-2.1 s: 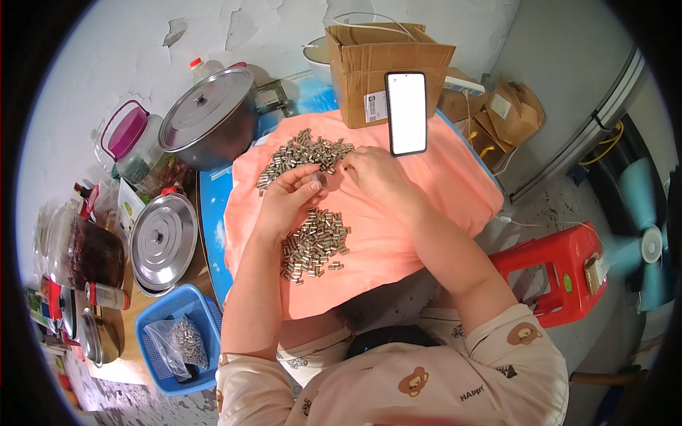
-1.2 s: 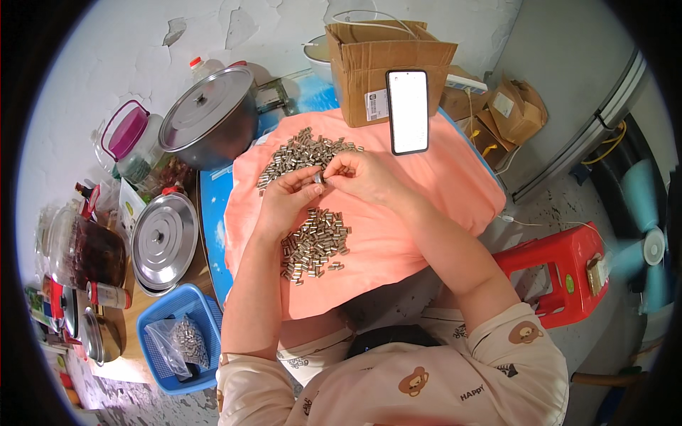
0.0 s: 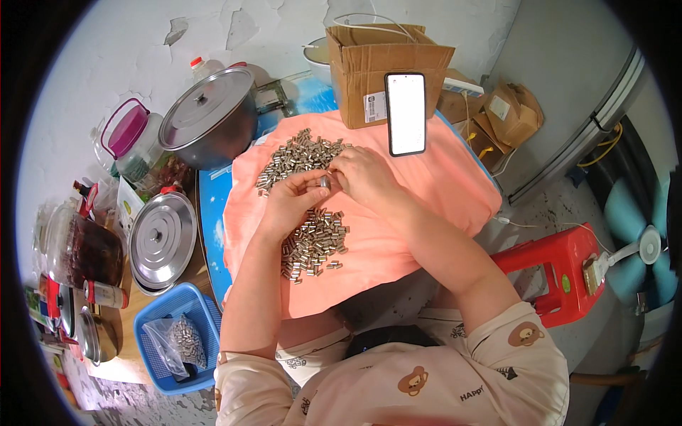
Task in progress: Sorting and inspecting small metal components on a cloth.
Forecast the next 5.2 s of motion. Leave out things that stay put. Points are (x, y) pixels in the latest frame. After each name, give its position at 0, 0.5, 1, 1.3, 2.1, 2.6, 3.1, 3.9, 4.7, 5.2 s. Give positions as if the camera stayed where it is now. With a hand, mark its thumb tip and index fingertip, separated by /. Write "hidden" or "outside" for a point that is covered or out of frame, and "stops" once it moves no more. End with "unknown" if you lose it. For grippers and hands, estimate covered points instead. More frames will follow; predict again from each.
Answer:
small metal ring gauge: (324, 182) (317, 179) (316, 174) (316, 178) (322, 188) (331, 195) (316, 179) (320, 184) (336, 201) (317, 179)
left hand: (325, 192)/(328, 174) (318, 186)/(320, 170) (313, 183)/(315, 167) (315, 186)/(317, 170) (321, 195)/(324, 178) (332, 204)/(337, 189) (315, 186)/(316, 170) (317, 192)/(321, 176) (336, 210)/(339, 197) (318, 188)/(319, 173)
right hand: (338, 175)/(335, 169) (333, 174)/(333, 171) (330, 175)/(329, 174) (326, 179)/(326, 177) (331, 173)/(328, 171) (338, 174)/(341, 172) (327, 182)/(329, 178) (333, 167)/(332, 166) (422, 123)/(411, 121) (339, 165)/(337, 162)

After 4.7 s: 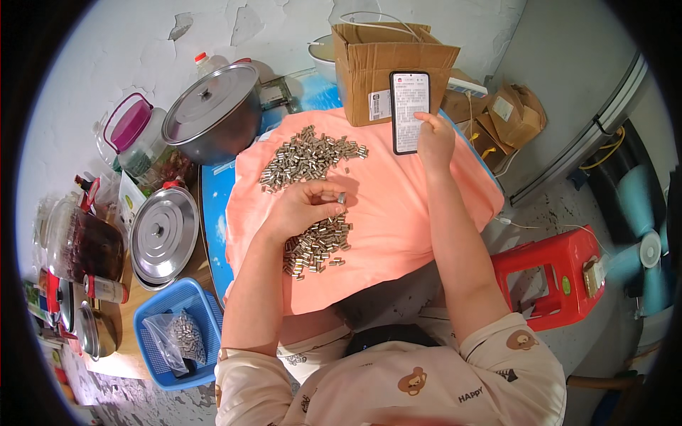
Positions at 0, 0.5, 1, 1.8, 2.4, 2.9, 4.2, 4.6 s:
small metal ring gauge: (341, 198) (322, 176) (321, 176) (316, 173) (317, 175) (333, 188) (318, 174) (333, 187)
left hand: (340, 207)/(344, 194) (323, 184)/(324, 170) (322, 184)/(322, 169) (317, 179)/(320, 165) (318, 182)/(320, 166) (334, 196)/(338, 179) (320, 181)/(322, 165) (332, 195)/(336, 178)
right hand: (427, 122)/(417, 120) (344, 162)/(342, 159) (336, 166)/(338, 165) (327, 172)/(327, 170) (327, 173)/(326, 173) (339, 169)/(345, 166) (329, 174)/(332, 174) (339, 165)/(339, 158)

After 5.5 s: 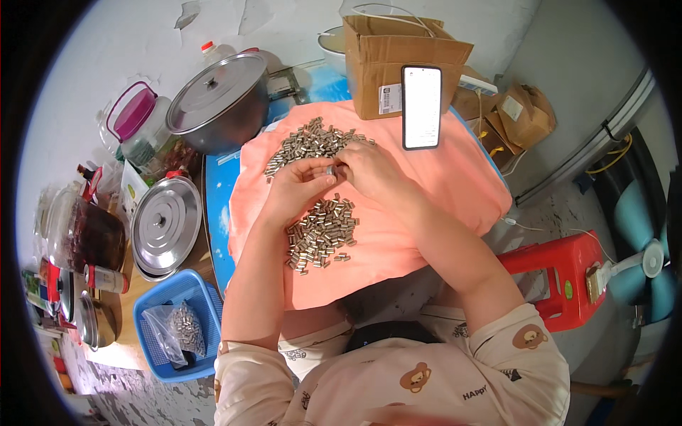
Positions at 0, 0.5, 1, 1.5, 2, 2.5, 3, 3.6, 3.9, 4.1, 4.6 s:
left hand: (330, 178)/(334, 163) (323, 174)/(325, 161) (321, 176)/(323, 161) (334, 192)/(338, 176) (331, 186)/(335, 170) (324, 176)/(325, 163) (323, 177)/(326, 163) (332, 184)/(336, 168) (324, 172)/(327, 161) (320, 170)/(324, 156) (332, 183)/(334, 165)
right hand: (345, 167)/(341, 164) (333, 170)/(333, 168) (331, 170)/(331, 168) (341, 167)/(342, 160) (341, 170)/(338, 165) (335, 170)/(336, 168) (333, 169)/(333, 169) (342, 171)/(337, 164) (344, 162)/(342, 160) stops

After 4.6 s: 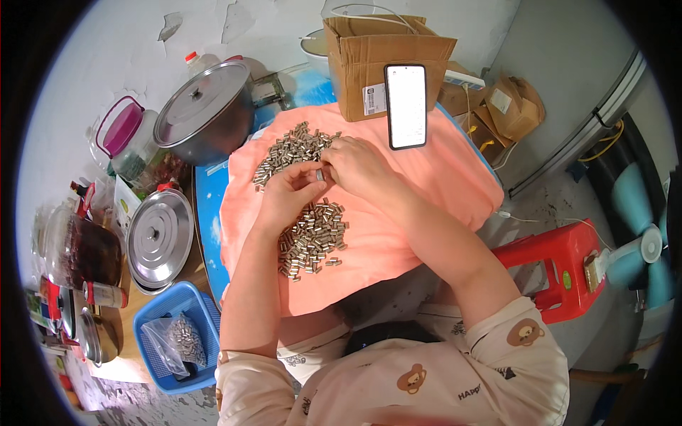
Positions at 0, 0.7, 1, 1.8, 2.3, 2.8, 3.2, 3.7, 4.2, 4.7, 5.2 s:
small metal ring gauge: (319, 175) (311, 172) (311, 172) (311, 176) (249, 147) (287, 149) (322, 182) (333, 193) (314, 172) (314, 174) (323, 183)
left hand: (323, 186)/(324, 168) (310, 180)/(313, 162) (311, 180)/(313, 163) (312, 182)/(315, 166) (251, 149)/(248, 138) (285, 155)/(282, 143) (322, 189)/(324, 174) (332, 203)/(337, 186) (314, 180)/(316, 164) (315, 180)/(316, 163) (322, 190)/(325, 172)
right hand: (333, 166)/(332, 162) (322, 170)/(321, 169) (323, 170)/(322, 169) (331, 172)/(327, 168) (293, 179)/(285, 166) (308, 166)/(303, 156) (343, 163)/(340, 158) (342, 168)/(341, 166) (326, 171)/(325, 168) (327, 175)/(327, 172) (340, 171)/(338, 165)

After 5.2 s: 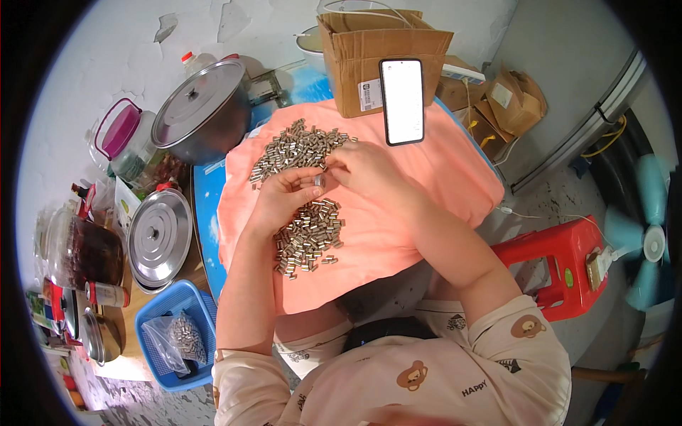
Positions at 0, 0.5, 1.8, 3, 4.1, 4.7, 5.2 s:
right hand: (336, 169)/(333, 163) (336, 168)/(338, 167) (326, 175)/(327, 172) outside (452, 347)/(352, 387) (448, 333)/(363, 364) (429, 328)/(359, 349)

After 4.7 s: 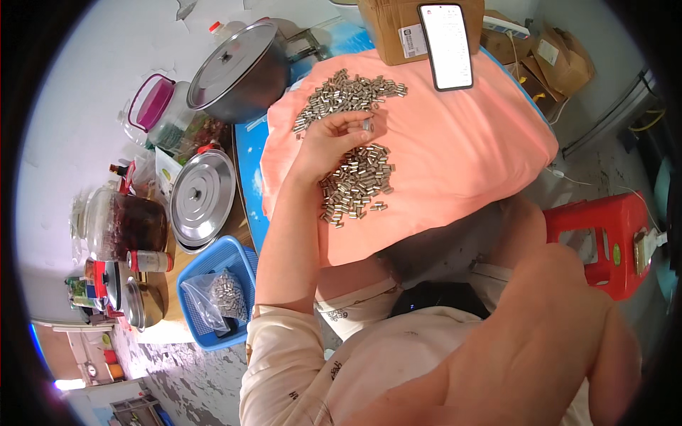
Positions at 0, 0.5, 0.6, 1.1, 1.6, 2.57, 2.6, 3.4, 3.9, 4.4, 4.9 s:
small metal ring gauge: (368, 126) (374, 123) (369, 124) (372, 124) (372, 123) (372, 125) (370, 127) (361, 122) (360, 121) (350, 116) (356, 117)
left hand: (371, 132)/(375, 114) (372, 134)/(374, 117) (370, 133)/(373, 115) (372, 133)/(376, 115) (365, 128)/(369, 112) (369, 136)/(372, 118) (370, 136)/(372, 118) (359, 130)/(364, 113) (363, 129)/(363, 112) (350, 123)/(350, 107) (356, 125)/(359, 109)
right hand: (526, 269)/(419, 308) (500, 266)/(414, 291) (502, 263)/(420, 286) (497, 260)/(432, 277) (542, 253)/(492, 264) (438, 154)/(426, 143) (410, 133)/(401, 124) (376, 122)/(370, 117) (374, 120)/(372, 115) (362, 117)/(361, 115) (367, 118)/(368, 117)

